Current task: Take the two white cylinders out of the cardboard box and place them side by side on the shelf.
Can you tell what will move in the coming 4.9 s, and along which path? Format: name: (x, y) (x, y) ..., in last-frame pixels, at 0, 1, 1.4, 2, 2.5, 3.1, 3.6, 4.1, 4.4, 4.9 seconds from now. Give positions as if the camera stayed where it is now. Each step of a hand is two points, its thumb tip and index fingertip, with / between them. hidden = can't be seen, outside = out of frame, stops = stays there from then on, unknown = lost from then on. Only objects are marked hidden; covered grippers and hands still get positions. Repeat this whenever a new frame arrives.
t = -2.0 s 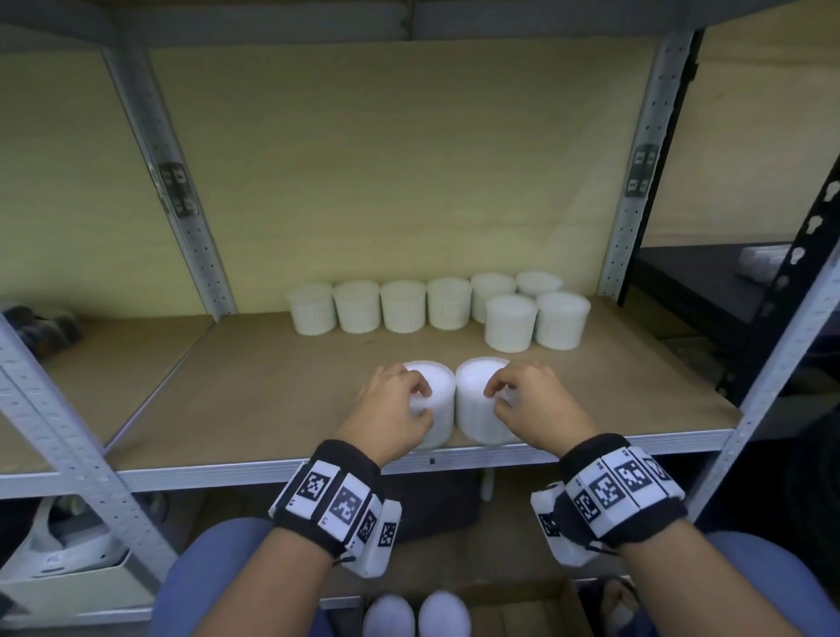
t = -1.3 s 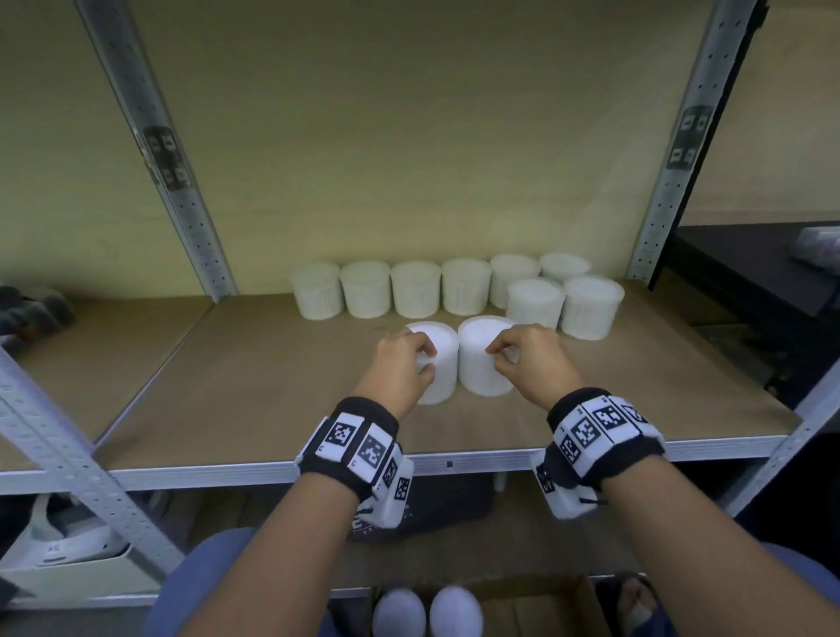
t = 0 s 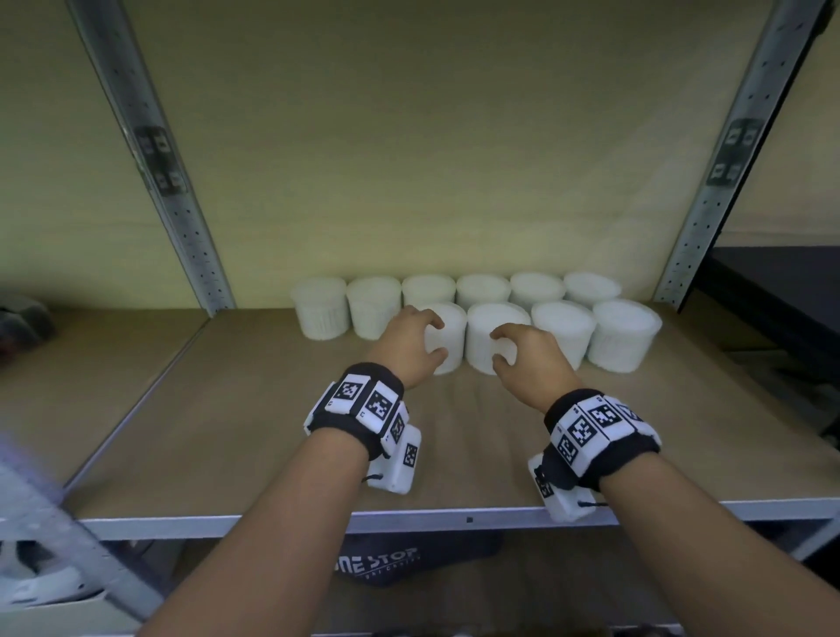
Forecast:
white cylindrical tub: outside outside outside outside outside outside (472, 601) (443, 467) (438, 463) (424, 456)
white cylindrical tub: outside outside outside outside outside outside (561, 590) (515, 460) (507, 456) (495, 452)
left hand: (446, 347)/(441, 323) outside/(434, 631) outside outside outside outside/(445, 598) (492, 636)/(483, 510) (465, 492)/(442, 422) (458, 483)/(435, 415) (421, 475)/(424, 433)
right hand: (497, 355)/(492, 332) outside/(502, 635) outside outside outside outside/(483, 595) (555, 635)/(531, 501) (500, 485)/(507, 413) (495, 476)/(502, 403) (514, 466)/(498, 434)

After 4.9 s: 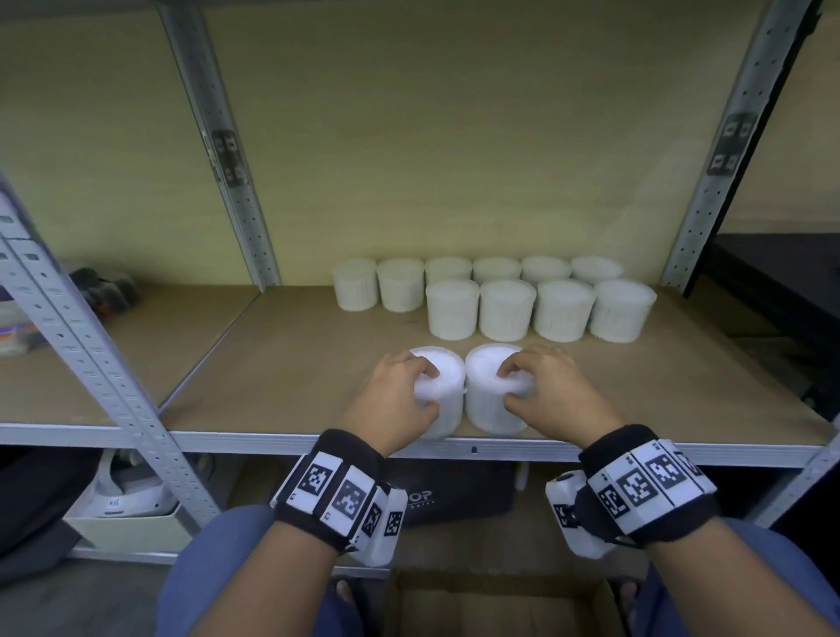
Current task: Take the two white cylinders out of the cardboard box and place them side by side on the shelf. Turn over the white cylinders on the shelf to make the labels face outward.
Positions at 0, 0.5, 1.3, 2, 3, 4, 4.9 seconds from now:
white cylindrical tub: (437, 391) (377, 361) (347, 319) (332, 310) stops
white cylindrical tub: (495, 389) (425, 354) (386, 312) (396, 307) stops
left hand: (433, 400)/(437, 370) (371, 368)/(373, 343) (338, 317)/(340, 298) (384, 291)/(379, 271) (587, 289)/(569, 275) stops
right hand: (509, 396)/(497, 373) (434, 354)/(426, 337) (389, 306)/(386, 296) (427, 283)/(425, 271) (615, 284)/(627, 282) (626, 297)/(614, 286) (624, 300)/(612, 279)

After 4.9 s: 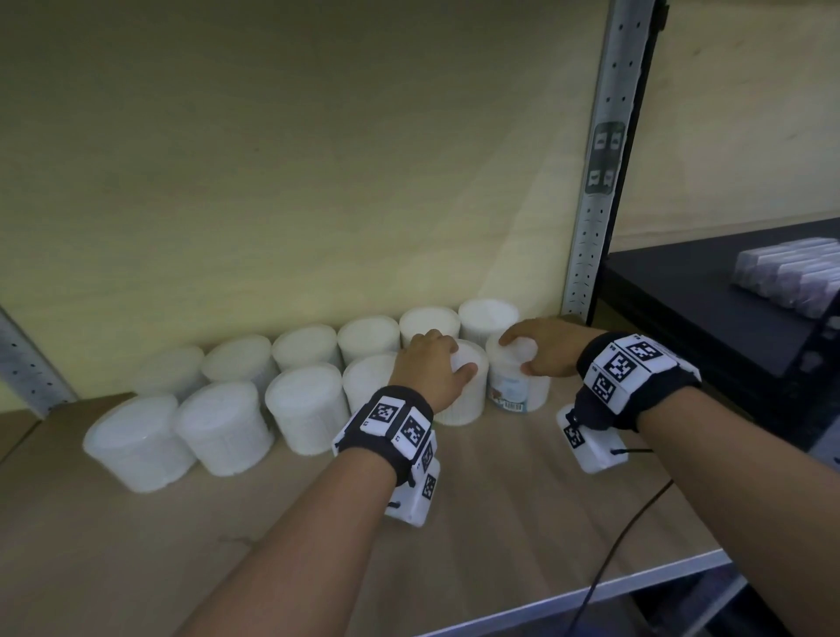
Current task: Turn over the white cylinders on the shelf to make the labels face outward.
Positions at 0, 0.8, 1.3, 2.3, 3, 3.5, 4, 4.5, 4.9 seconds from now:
left hand: (473, 362)/(455, 345) (473, 362)/(455, 344) (473, 362)/(455, 344) (473, 362)/(455, 344) (472, 362)/(454, 345) (472, 362)/(455, 344) (473, 362)/(456, 345) (450, 372)/(476, 351) (480, 363)/(453, 348)
right hand: (521, 365)/(505, 334) (510, 362)/(507, 336) (501, 357)/(511, 341) (527, 365)/(507, 346) (519, 366)/(510, 338) (526, 363)/(508, 339) (512, 358)/(515, 336) stops

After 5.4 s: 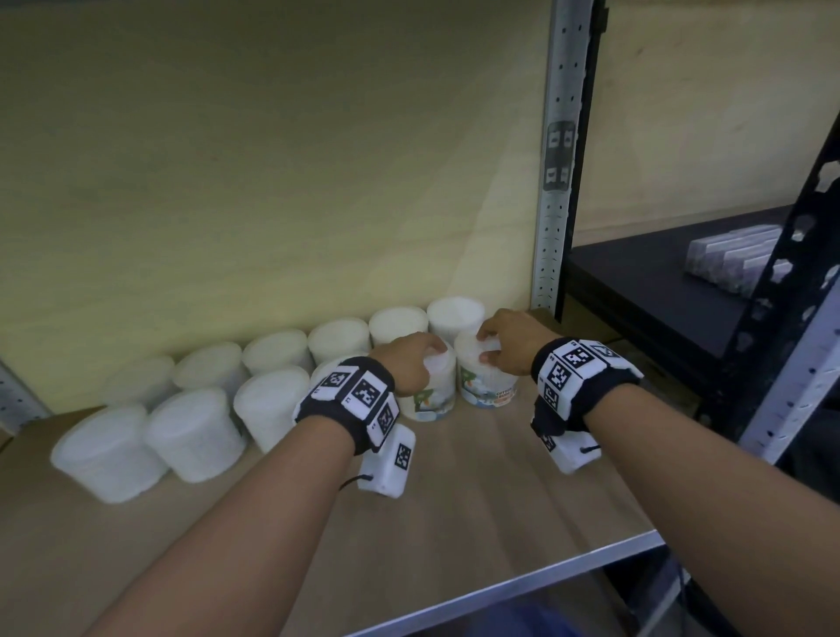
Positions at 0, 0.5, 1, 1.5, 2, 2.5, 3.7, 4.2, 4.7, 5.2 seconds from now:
white cylindrical tub: (332, 370) (332, 370) (332, 370) (332, 370) (332, 370) (332, 370) (332, 370) (332, 370) (340, 402) (341, 402)
white cylindrical tub: (428, 382) (429, 381) (427, 379) (427, 380) (438, 415) (466, 490) (451, 521) stops
white cylindrical tub: (486, 369) (487, 369) (486, 370) (487, 370) (503, 404) (551, 476) hidden (563, 442) hidden hidden
left hand: (415, 370)/(438, 344) (445, 361)/(422, 339) (446, 361)/(427, 338) (443, 369)/(428, 344) (456, 405)/(442, 375) (492, 481)/(474, 435) (302, 435)/(298, 402) (260, 391)/(252, 369) (282, 400)/(275, 378) (283, 402)/(276, 380)
right hand: (479, 353)/(481, 333) (479, 354)/(481, 333) (479, 353)/(481, 333) (479, 355)/(481, 334) (495, 389)/(495, 362) (543, 458)/(535, 420) (365, 425)/(370, 403) (302, 380)/(321, 355) (309, 389)/(337, 366) (328, 396)/(328, 367)

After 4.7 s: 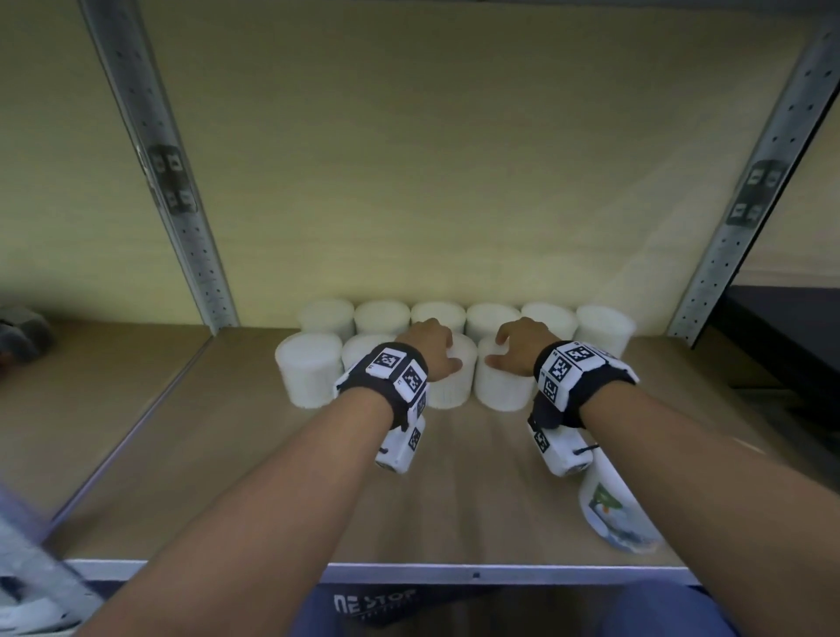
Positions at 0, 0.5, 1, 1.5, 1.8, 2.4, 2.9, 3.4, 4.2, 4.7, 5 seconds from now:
left hand: (459, 359)/(447, 339) (458, 361)/(446, 341) (458, 361)/(446, 341) (458, 361)/(445, 341) (458, 361)/(446, 342) (458, 361)/(447, 341) (458, 362)/(446, 342) (458, 361)/(446, 341) (457, 362)/(448, 342) (442, 352)/(454, 335) (470, 352)/(443, 332)
right hand: (485, 356)/(503, 342) (499, 366)/(495, 341) (491, 355)/(515, 338) (520, 356)/(502, 338) (486, 354)/(515, 347) (502, 350)/(499, 332) (498, 357)/(510, 335) (487, 351)/(514, 339) (508, 358)/(498, 331) stops

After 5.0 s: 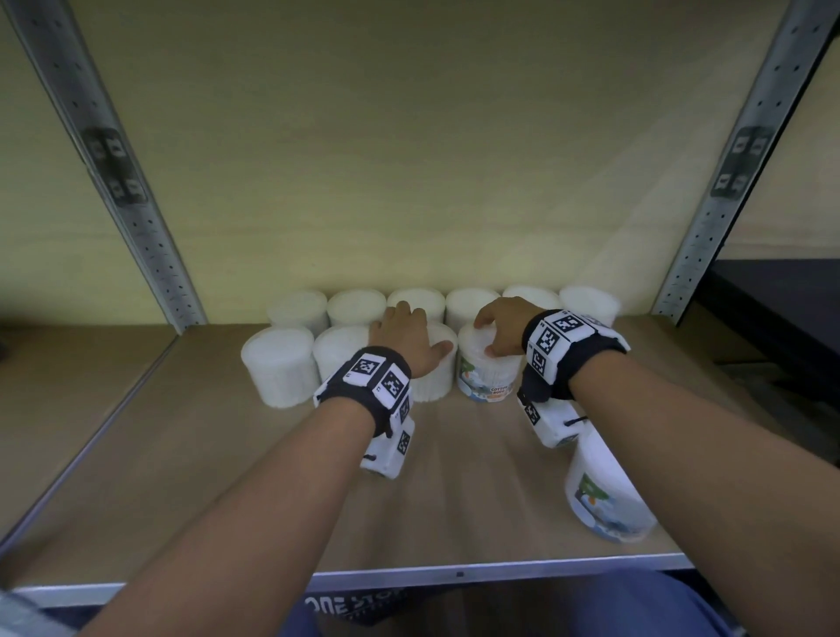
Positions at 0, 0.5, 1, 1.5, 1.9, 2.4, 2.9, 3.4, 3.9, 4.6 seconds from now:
white cylindrical tub: (429, 365) (430, 364) (431, 363) (432, 363) (431, 362) (430, 362) (427, 382) (419, 456) (436, 494) (438, 492)
white cylindrical tub: (488, 364) (488, 364) (488, 363) (488, 362) (488, 363) (487, 364) (486, 384) (498, 457) (528, 500) (535, 502)
left hand: (449, 342)/(420, 321) (416, 346)/(447, 325) (447, 344)/(421, 320) (433, 339)/(435, 318) (445, 343)/(419, 322) (433, 346)/(431, 317) (435, 367)/(427, 334) (431, 440)/(423, 393) (456, 476)/(444, 423) (414, 426)/(410, 385)
right hand: (489, 347)/(479, 319) (487, 348)/(478, 319) (486, 344)/(478, 314) (489, 348)/(479, 319) (487, 345)/(478, 316) (487, 343)/(479, 314) (488, 369)/(490, 339) (489, 438)/(482, 391) (518, 476)/(505, 424) (492, 422)/(476, 381)

